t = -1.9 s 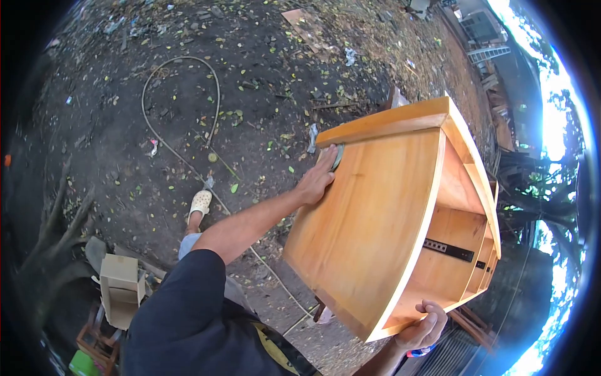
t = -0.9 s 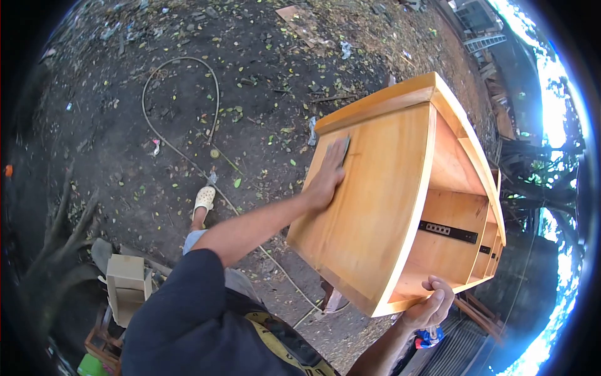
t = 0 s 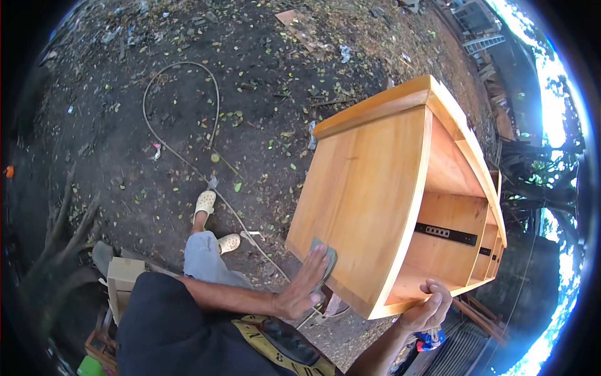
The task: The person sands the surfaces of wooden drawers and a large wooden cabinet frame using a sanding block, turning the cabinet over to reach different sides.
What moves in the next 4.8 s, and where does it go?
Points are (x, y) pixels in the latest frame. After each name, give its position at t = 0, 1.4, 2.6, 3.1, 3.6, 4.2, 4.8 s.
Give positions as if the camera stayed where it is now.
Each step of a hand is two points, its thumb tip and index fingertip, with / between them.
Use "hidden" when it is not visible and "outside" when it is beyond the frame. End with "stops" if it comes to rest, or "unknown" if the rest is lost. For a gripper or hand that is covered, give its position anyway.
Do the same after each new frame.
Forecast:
gray sanding block: (322, 259) (376, 137) (419, 151) (410, 212) (358, 304) (419, 144) (316, 152)
left hand: (323, 289)/(328, 246) (373, 163)/(374, 130) (408, 191)/(419, 138) (395, 256)/(420, 201) (342, 336)/(370, 299) (407, 176)/(421, 125) (319, 162)/(319, 153)

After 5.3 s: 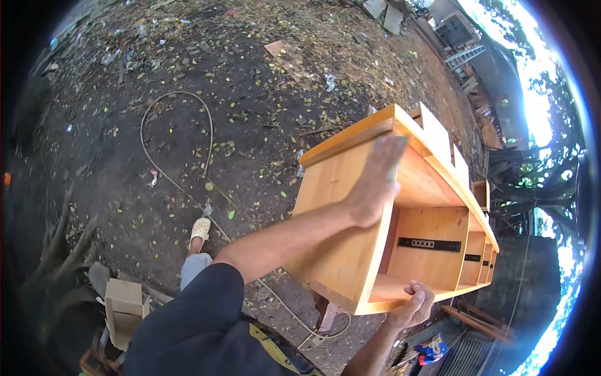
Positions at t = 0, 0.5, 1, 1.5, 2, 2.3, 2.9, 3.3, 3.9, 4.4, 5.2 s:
gray sanding block: (389, 158) (311, 208) (294, 237) (367, 299) (349, 280) (413, 345) (372, 341) (344, 322) (368, 321) (404, 309) (461, 295)
left hand: (386, 187)/(390, 142) (318, 218)/(314, 193) (296, 247)/(294, 229) (361, 327)/(374, 284) (317, 313)/(338, 263) (391, 366)/(413, 335) (363, 320)/(393, 309) (394, 294)/(403, 284) (393, 273)/(400, 263) (390, 267)/(400, 260) (402, 253)/(409, 239)
right hand: (423, 294)/(415, 287) (423, 292)/(415, 286) (423, 294)/(415, 287) (425, 293)/(416, 286) (422, 324)/(420, 315) (361, 364)/(421, 354) (365, 350)/(369, 342) (330, 330)/(347, 328) (337, 326)/(373, 320) (383, 319)/(407, 305) (454, 299)/(463, 290)

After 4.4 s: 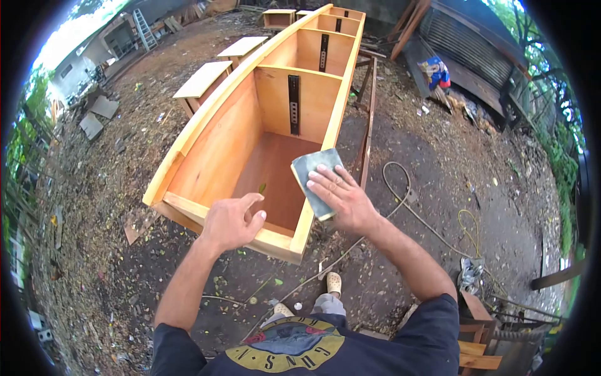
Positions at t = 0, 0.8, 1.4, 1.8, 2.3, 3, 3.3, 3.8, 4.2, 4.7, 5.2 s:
gray sanding block: (319, 182) (351, 67) (341, 101) (329, 181) (334, 253) (337, 253) (334, 248) (312, 255) (315, 258) (307, 263) (306, 259)
left hand: (261, 216)/(259, 199) (256, 194)/(246, 182) (250, 189)/(243, 180) (249, 188)/(244, 181) (297, 244)/(286, 227) (310, 224)/(292, 229) (265, 208)/(254, 204) stops
right hand: (330, 204)/(312, 183) (356, 76)/(346, 65) (346, 112)/(334, 99) (339, 203)/(318, 182) (356, 273)/(346, 256) (341, 254)/(334, 252) (331, 258)/(331, 236) (293, 272)/(310, 247) (297, 272)/(313, 252) (295, 273)/(306, 257) (296, 276)/(308, 258)

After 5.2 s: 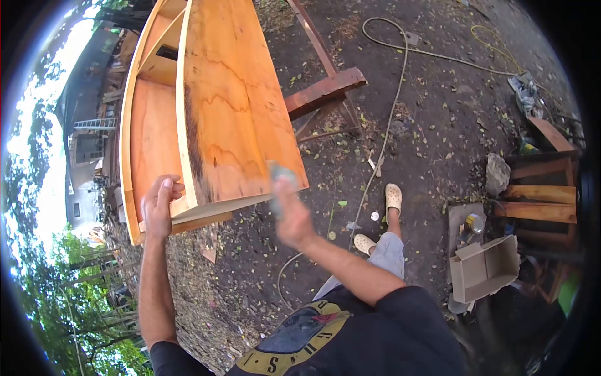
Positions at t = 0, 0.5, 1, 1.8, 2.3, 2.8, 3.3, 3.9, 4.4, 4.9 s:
gray sanding block: (283, 185) (307, 186) (242, 186) (196, 22) (195, 17) (200, 5) (250, 35) (236, 27) (250, 43) (258, 55)
right hand: (287, 210)/(280, 184) (299, 202)/(297, 178) (245, 217)/(238, 182) (190, 35)/(190, 22) (192, 35)/(191, 20) (195, 17)/(197, 6) (238, 34)/(238, 35) (226, 36)/(227, 31) (238, 50)/(240, 46) (245, 63)/(248, 58)

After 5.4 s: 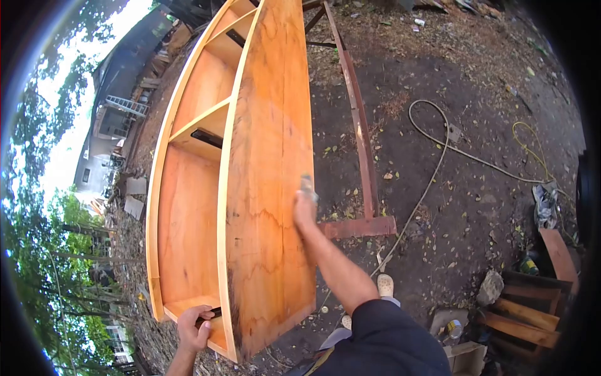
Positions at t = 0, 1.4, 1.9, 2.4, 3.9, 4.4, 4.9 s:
gray sanding block: (308, 191) (310, 233) (314, 259) (315, 275) (311, 310) (272, 288) (246, 306)
right hand: (291, 192)/(292, 185) (297, 241)/(299, 226) (301, 265)/(305, 248) (302, 283)/(303, 270) (297, 321)/(302, 304) (267, 314)/(267, 292) (253, 330)/(248, 307)

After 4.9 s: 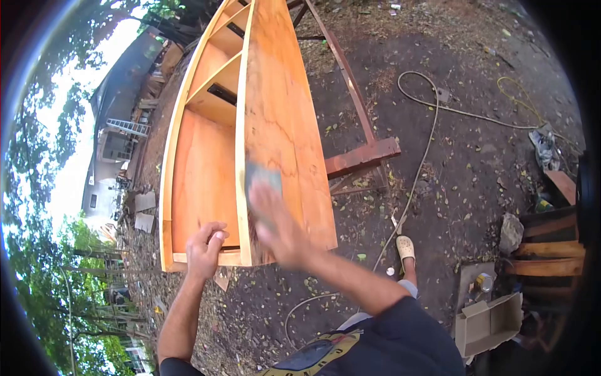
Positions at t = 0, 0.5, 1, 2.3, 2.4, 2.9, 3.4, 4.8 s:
gray sanding block: (263, 191) (263, 156) (267, 186) (330, 196) (334, 228) (338, 244) (330, 237) (318, 161)
right hand: (270, 226)/(265, 193) (266, 188)/(260, 159) (273, 218)/(265, 186) (326, 210)/(324, 207) (330, 234)/(329, 221) (331, 255)/(332, 238) (321, 253)/(321, 233) (319, 184)/(317, 156)

